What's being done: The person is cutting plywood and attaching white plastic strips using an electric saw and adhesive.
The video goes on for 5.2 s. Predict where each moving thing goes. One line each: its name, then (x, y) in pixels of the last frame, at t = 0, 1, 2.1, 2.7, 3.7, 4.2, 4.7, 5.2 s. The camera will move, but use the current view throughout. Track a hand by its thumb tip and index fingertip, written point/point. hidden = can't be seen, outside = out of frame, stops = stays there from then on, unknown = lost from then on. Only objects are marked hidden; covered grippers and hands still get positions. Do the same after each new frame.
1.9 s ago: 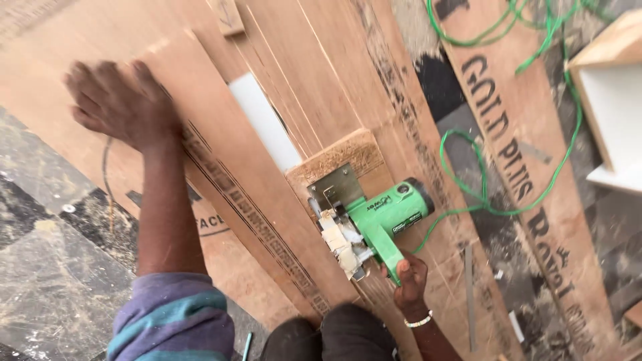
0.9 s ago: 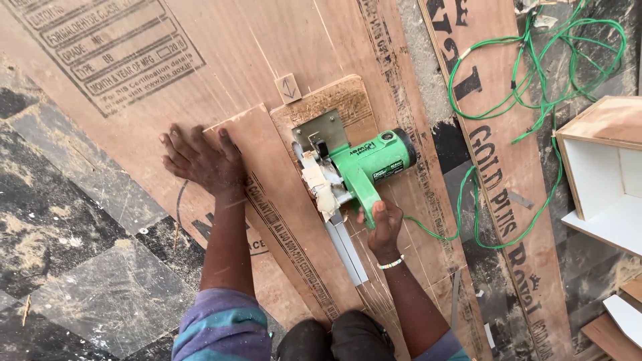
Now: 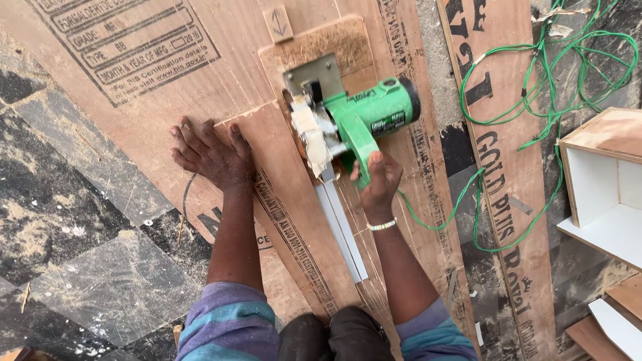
green electric circular saw: (339, 115) (459, 172) (441, 193) stops
long plywood plank: (291, 211) (289, 207) (318, 233) (329, 254) (320, 209) (295, 213) (287, 199) (295, 228)
wide white laminate strip: (334, 226) (334, 226) (334, 226) (334, 226) (334, 226) (334, 226) (334, 226) (317, 199)
thin white laminate offcut: (347, 229) (347, 229) (390, 250) (451, 337) (454, 311) (467, 326) stops
left hand: (230, 123)/(209, 121) (233, 112)/(209, 108) (330, 252)/(310, 234) (330, 240)/(305, 222) (332, 237)/(308, 218) (323, 244)/(303, 230) (317, 235)/(293, 220) (341, 258)/(296, 250)
right hand: (379, 154)/(363, 167) (456, 207)/(455, 204) (370, 279)/(380, 275) outside (442, 324)/(447, 325) (396, 325)/(431, 314) (409, 310)/(426, 297) (356, 280)/(361, 270)

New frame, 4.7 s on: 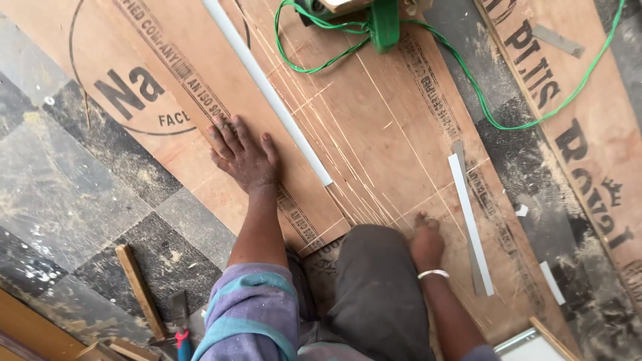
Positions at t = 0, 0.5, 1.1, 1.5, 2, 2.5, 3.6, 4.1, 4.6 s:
green electric circular saw: (361, 15) (361, 15) (361, 15) (361, 15) (361, 15) (361, 15) (411, 11) outside outside
long plywood plank: (211, 90) (217, 124) (224, 139) (182, 176) (182, 149) (204, 113) outside outside outside
wide white laminate strip: (266, 90) (266, 108) (279, 130) (268, 127) (288, 107) (279, 110) (247, 51) stops
left hand: (260, 135)/(228, 119) (293, 159)/(234, 148) (276, 156)/(194, 154) (188, 192)/(184, 169) (225, 163)/(181, 150) (281, 143)/(217, 145) (173, 43)/(130, 31) (171, 34)/(130, 28) (174, 45)/(139, 41)
right hand: (403, 225)/(423, 210) (318, 183)/(320, 171) (317, 184)/(328, 165) (296, 198)/(322, 162) (335, 168)/(355, 147) (334, 144)/(333, 120) (423, 68)/(441, 51) outside outside

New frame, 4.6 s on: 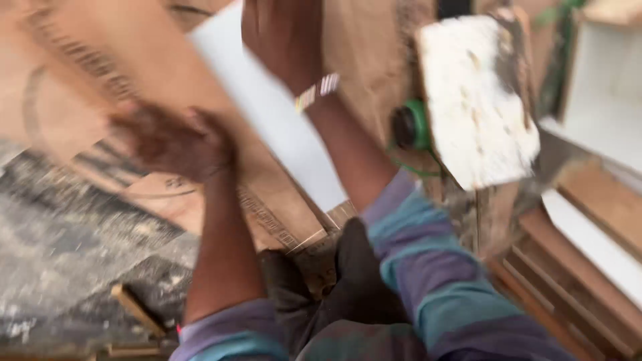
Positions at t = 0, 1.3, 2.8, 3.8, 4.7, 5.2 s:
green electric circular saw: (469, 105) (516, 182) (574, 177) (539, 147) (518, 136) (518, 136)
long plywood plank: (176, 100) (221, 123) (221, 123) (221, 123) (221, 123) (232, 142)
green power cord: (411, 168) (411, 168) (556, 265) (462, 247) (483, 251) (493, 243)
left hand: (196, 111)/(141, 103) (430, 297)/(433, 287) (330, 299)/(324, 283) (535, 191)/(570, 168) (429, 232)/(435, 209) (301, 208)/(234, 227)
right hand: (259, 37)/outside (506, 212)/(502, 215) (539, 260)/(552, 249) (445, 260)/(452, 238) (480, 262)/(486, 246) (367, 149)/(357, 126)

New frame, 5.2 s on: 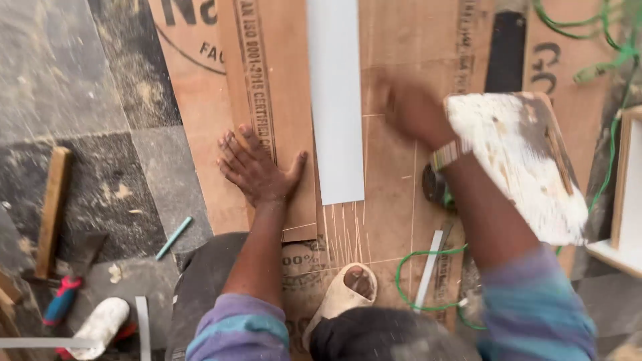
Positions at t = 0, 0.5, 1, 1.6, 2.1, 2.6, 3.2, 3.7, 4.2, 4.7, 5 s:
long plywood plank: (271, 100) (271, 117) (265, 148) (262, 124) (275, 131) (265, 134) (269, 141) (267, 98) (275, 102) (275, 114) (274, 122)
small wooden block with arrow mark: hidden hidden (350, 215) (317, 209) (326, 211) (349, 170) (349, 152) (330, 143) (332, 137) (347, 142) (350, 146)
left hand: (304, 159)/(241, 135) (300, 155)/(235, 131) (292, 157)/(226, 132) (306, 183)/(238, 152) (276, 189)/(239, 163) (270, 185)/(237, 154) (270, 185)/(233, 157) (299, 72)/(226, 29) (297, 67)/(238, 28) (269, 148)/(235, 134) (273, 188)/(247, 167)
right hand: (385, 113)/(384, 90) (384, 40)/(395, 29) (351, 210)/(365, 179) (330, 169)/(334, 145) (330, 176)/(340, 152) (326, 169)/(342, 158) (328, 170)/(337, 167) (328, 164)/(337, 163) (326, 160)/(335, 161) (332, 161)/(341, 162) (332, 163)/(341, 164)

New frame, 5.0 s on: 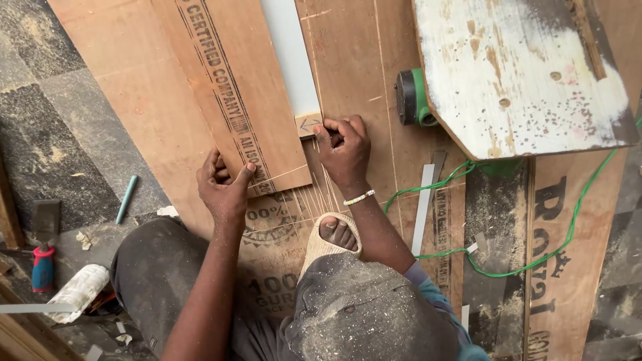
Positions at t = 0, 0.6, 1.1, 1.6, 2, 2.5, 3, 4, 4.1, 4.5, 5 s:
long plywood plank: (236, 85) (238, 94) (240, 78) outside outside outside outside outside outside outside outside
small wooden block with arrow mark: (309, 124) (311, 126) (306, 96) (313, 36) (315, 4) outside outside outside outside outside outside
left hand: (253, 167)/(218, 146) (253, 167)/(217, 148) (257, 95)/(186, 70) (256, 58)/(196, 37) (254, 38)/(199, 17) outside outside outside outside outside outside
right hand: (316, 127)/(327, 126) (315, 127)/(325, 127) (317, 120)/(324, 97) (324, 86)/(334, 83) (325, 66)/(335, 63) (328, 32)/(338, 30) outside outside outside outside outside

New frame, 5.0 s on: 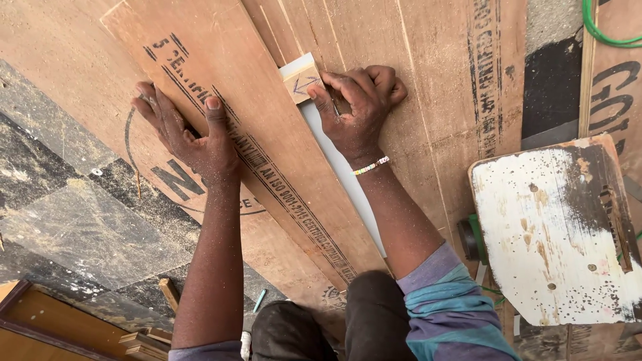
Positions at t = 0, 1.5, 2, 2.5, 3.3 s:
green electric circular saw: (554, 233) (554, 233) (554, 233) (595, 233) (578, 271)
long plywood plank: (256, 145) (283, 156) (319, 194) (321, 204) (333, 212)
small wooden block with arrow mark: (304, 83) (393, 273) (417, 301) outside outside
left hand: (216, 101)/(153, 85) (201, 73)/(139, 61) (304, 158)/(272, 126) (301, 169)/(267, 138) (309, 173)/(277, 146)
right hand: (305, 89)/(322, 82) (395, 247)/(388, 237) (421, 284)/(416, 272) (588, 306)/(549, 285) outside/(627, 324)

